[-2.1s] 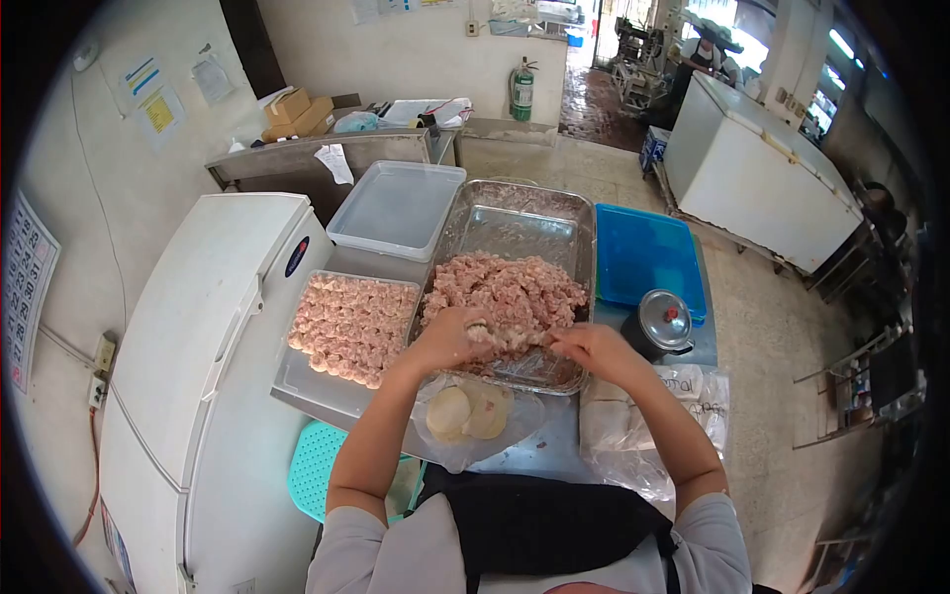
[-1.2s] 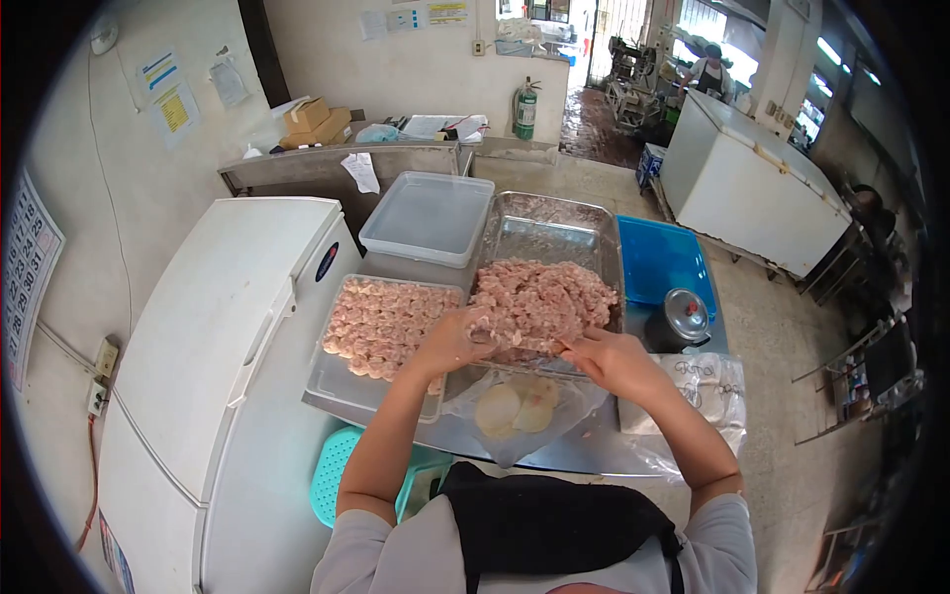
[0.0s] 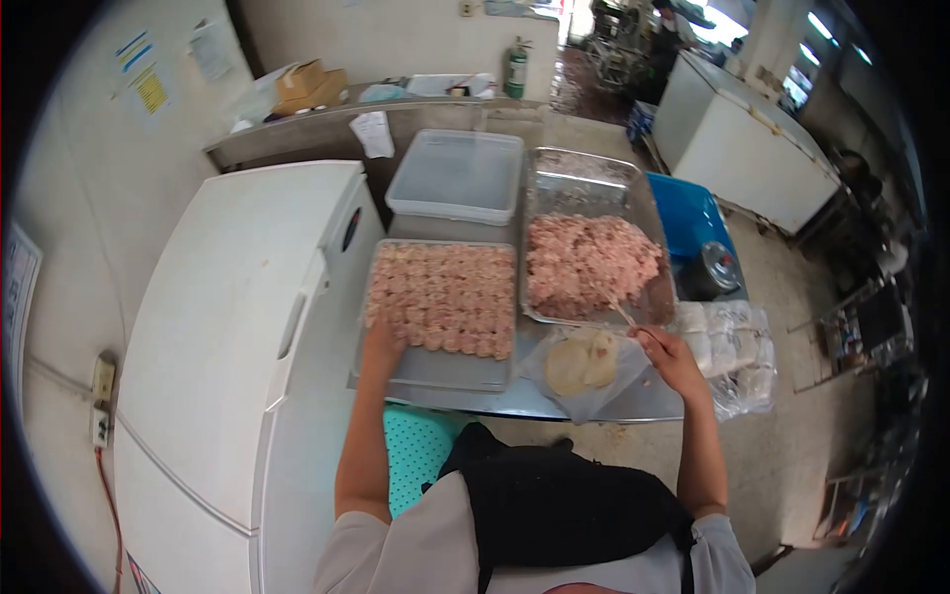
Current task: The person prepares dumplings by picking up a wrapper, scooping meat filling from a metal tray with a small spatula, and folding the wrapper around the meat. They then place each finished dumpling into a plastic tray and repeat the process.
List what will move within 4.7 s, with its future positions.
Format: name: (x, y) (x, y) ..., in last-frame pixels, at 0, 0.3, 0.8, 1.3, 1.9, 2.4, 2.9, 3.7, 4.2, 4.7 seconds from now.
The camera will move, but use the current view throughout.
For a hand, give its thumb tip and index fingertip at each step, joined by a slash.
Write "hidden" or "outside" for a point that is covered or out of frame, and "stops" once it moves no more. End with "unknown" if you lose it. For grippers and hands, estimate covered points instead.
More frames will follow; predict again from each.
small metal spatula: (629, 319) (651, 311) (641, 316) (649, 300) (574, 311) (594, 318) (619, 273) (688, 265) (663, 274) (643, 294)
round wrapper with meat filling: hidden hidden hidden (588, 355) (531, 329) (557, 347) (601, 257) (640, 249) (609, 275) (600, 286)
left hand: (403, 340)/(381, 303) (561, 360)/(566, 346) (609, 323)/(608, 312) (583, 363)/(583, 352) (518, 321)/(529, 320) (571, 345)/(566, 341) (563, 238)/(590, 232) (654, 255)/(633, 224) (630, 289)/(614, 266) (624, 307)/(609, 270)
right hand: (641, 336)/(634, 333) (678, 317)/(683, 319) (664, 323)/(665, 323) (673, 303)/(674, 305) (593, 311)/(601, 314) (617, 323)/(629, 328) (636, 294)/(628, 280) (707, 274)/(694, 268) (687, 293)/(680, 278) (676, 315)/(666, 304)

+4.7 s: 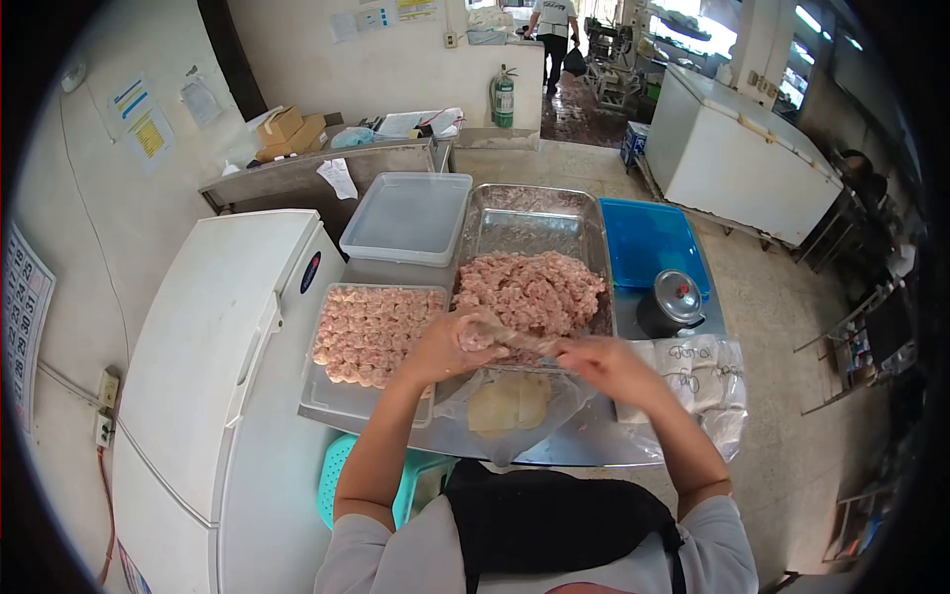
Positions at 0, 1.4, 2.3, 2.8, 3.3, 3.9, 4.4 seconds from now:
small metal spatula: (527, 343) (479, 386) (474, 385) (530, 354) (571, 324) (555, 354) (527, 338)
round wrapper with meat filling: (477, 336) (307, 370) hidden hidden hidden hidden hidden
round wrapper with meat filling: hidden hidden hidden hidden hidden (522, 397) (446, 365)
left hand: (500, 357)/(492, 318) (311, 381)/(302, 361) (332, 380)/(320, 350) (351, 389)/(344, 360) (397, 377)/(386, 351) (523, 404)/(522, 393) (431, 357)/(437, 347)
right hand: (566, 366)/(558, 353) (489, 416)/(490, 408) (484, 420)/(488, 410) (544, 390)/(548, 374) (600, 331)/(606, 332) (581, 364)/(583, 366) (553, 345)/(556, 344)

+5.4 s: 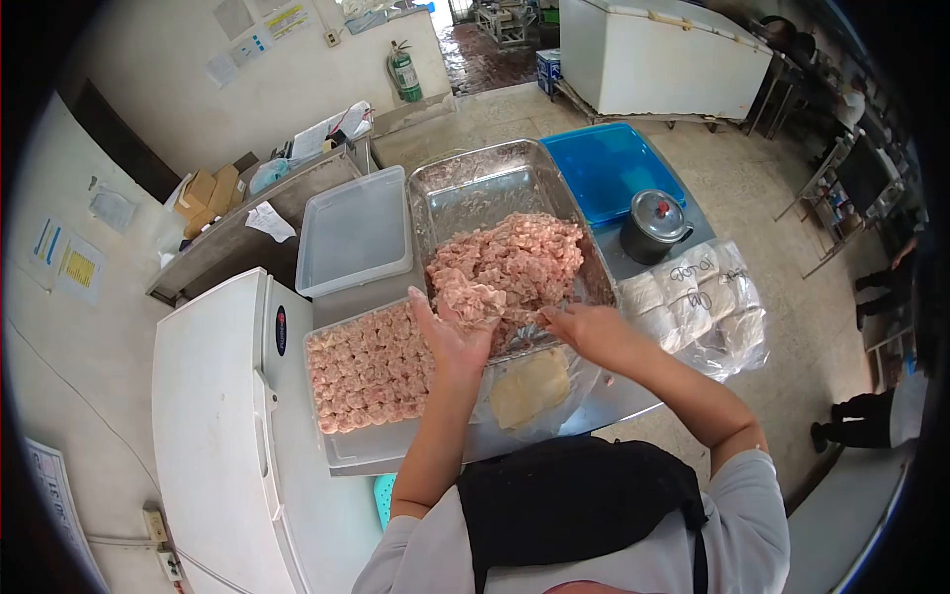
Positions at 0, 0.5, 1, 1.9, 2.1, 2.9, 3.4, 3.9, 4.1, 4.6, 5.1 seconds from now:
small metal spatula: (525, 315) (582, 268) (560, 280) (493, 361) (454, 390) (570, 411) (552, 407) (520, 356) (573, 304) (576, 282) (555, 332)
round wrapper with meat filling: (472, 306) (513, 282) (510, 298) (448, 365) (406, 394) (444, 423) stops
left hand: (410, 291)/(458, 274) (533, 289)/(501, 252) (534, 308)/(522, 294) (475, 370)/(454, 341) (432, 407)/(413, 382) (453, 435)/(422, 398) (436, 431)/(413, 401) (496, 406)/(470, 359) (557, 381)/(536, 334) (506, 381)/(503, 381) (523, 380)/(518, 369)
right hand: (559, 331)/(551, 316) (617, 278)/(607, 273) (599, 280)/(586, 266) (556, 365)/(545, 345) (521, 403)/(515, 381) (596, 451)/(591, 438) (589, 438)/(584, 425) (577, 378)/(573, 376) (608, 310)/(609, 307) (611, 284)/(612, 282) (592, 332)/(598, 330)

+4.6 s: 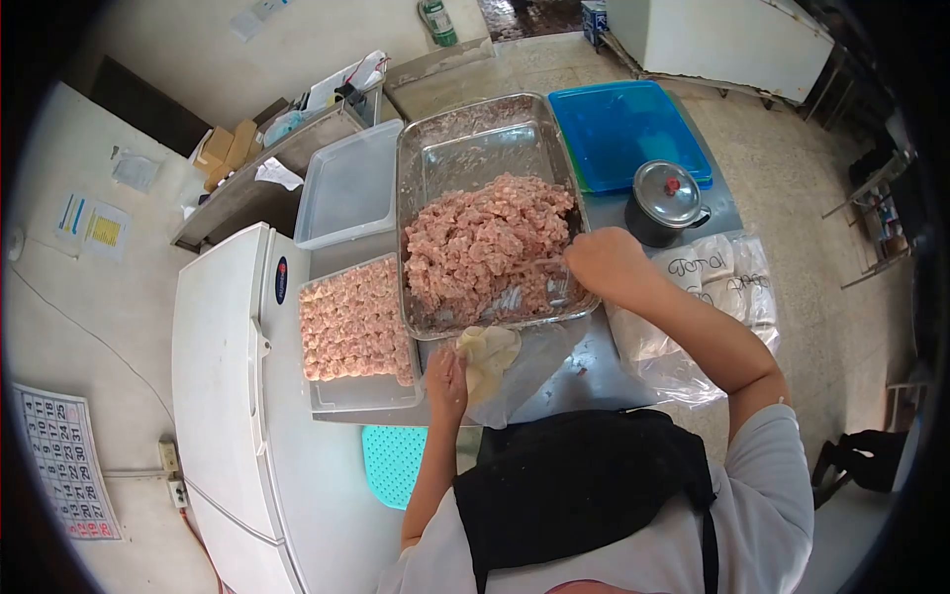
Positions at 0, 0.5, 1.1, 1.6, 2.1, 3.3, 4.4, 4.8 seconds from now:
small metal spatula: (543, 263) (516, 313) (456, 284) (455, 293) (517, 291) (387, 366) (497, 393) (492, 351)
round wrapper with meat filling: (487, 349) (478, 349) (420, 265) (425, 277) (460, 290) (367, 351) (401, 383) (405, 379)
left hand: (463, 357)/(462, 354) (477, 359)/(475, 346) (344, 262)/(407, 236) (366, 257)/(418, 241) (480, 303)/(479, 249) (392, 367)/(382, 334) (407, 401)/(396, 353) (387, 404)/(384, 362)
right hand: (584, 270)/(587, 268) (556, 320)/(565, 319) (468, 305)/(468, 287) (509, 323)/(492, 292) (565, 309)/(556, 294) (449, 384)/(445, 357) (524, 437)/(531, 421) (529, 383)/(539, 379)

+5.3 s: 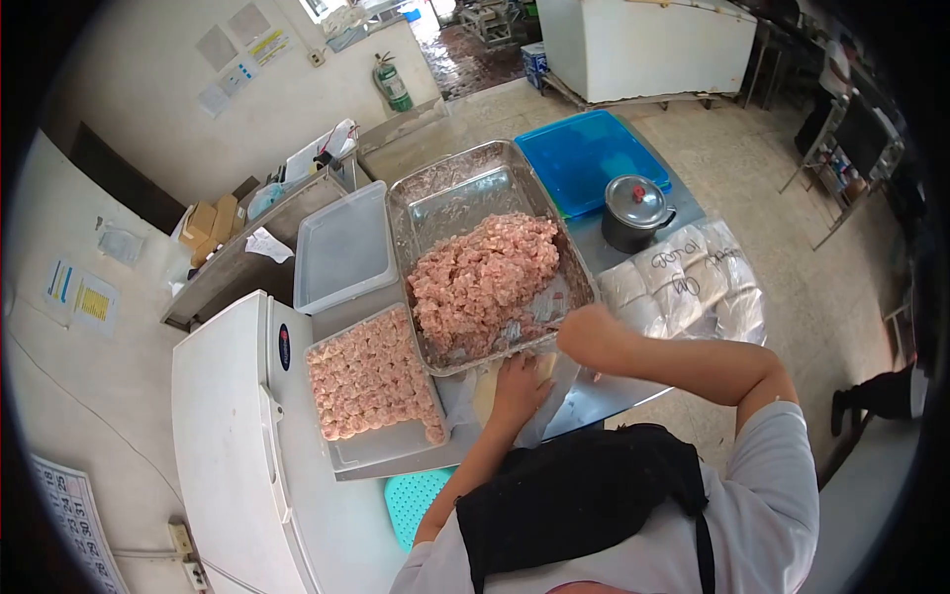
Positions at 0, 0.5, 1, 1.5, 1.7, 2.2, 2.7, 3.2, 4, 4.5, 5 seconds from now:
small metal spatula: (534, 334) (546, 308) (476, 342) (461, 357) (463, 318) (503, 305) (549, 251) (531, 270) (495, 319) (397, 407) (492, 399)
round wrapper with meat filling: hidden (473, 387) (462, 400) (398, 384) (430, 335) (458, 288) (481, 252) (479, 289) (455, 330) (371, 395) (406, 428)
left hand: (544, 374)/(541, 358) (468, 388)/(469, 380) (452, 404)/(449, 386) (386, 378)/(397, 366) (393, 321)/(422, 302) (401, 289)/(438, 267) (493, 257)/(471, 232) (498, 298)/(485, 274) (476, 341)/(464, 317) (393, 410)/(379, 374) (417, 442)/(398, 412)
right hand: (580, 339)/(584, 337) (580, 300)/(585, 301) (508, 361)/(511, 360) (490, 353)/(503, 355) (481, 328)/(484, 339) (541, 314)/(540, 306) (578, 256)/(573, 256) (565, 273)/(549, 268) (556, 313)/(542, 298) (449, 422)/(449, 403) (529, 436)/(531, 422)

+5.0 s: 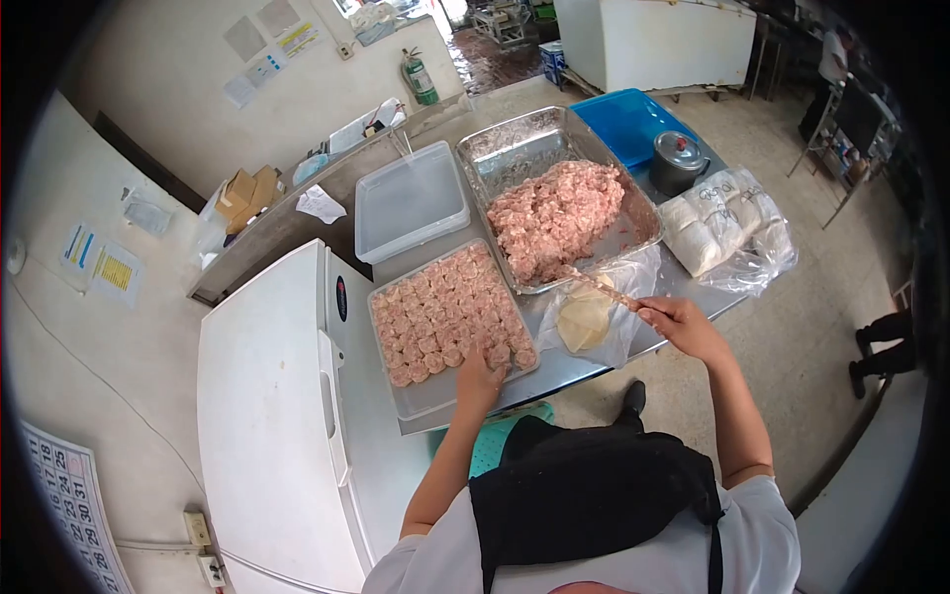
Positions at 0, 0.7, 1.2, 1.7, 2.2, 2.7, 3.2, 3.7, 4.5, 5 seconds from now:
small metal spatula: (603, 288) (585, 305) (596, 248) (607, 229) (620, 239) (642, 223) (557, 271) (578, 201) (601, 194) (578, 210)
round wrapper with meat filling: hidden hidden hidden hidden (603, 289) (550, 298) (494, 289) (546, 195) (536, 226) (529, 214)
left hand: (508, 366)/(487, 337) (502, 354)/(486, 321) (484, 360)/(475, 318) (511, 356)/(487, 320) (599, 290)/(589, 283) (541, 292)/(540, 291) (475, 290)/(481, 277) (496, 195)/(531, 176) (514, 227)/(517, 216) (486, 217)/(508, 198)
right hand: (643, 316)/(638, 310) (624, 330)/(620, 324) (637, 272)/(633, 265) (636, 226)/(638, 227) (651, 238)/(651, 236) (665, 209)/(669, 211) (583, 263)/(589, 266) (602, 215)/(591, 203) (642, 199)/(638, 195) (617, 214)/(612, 212)

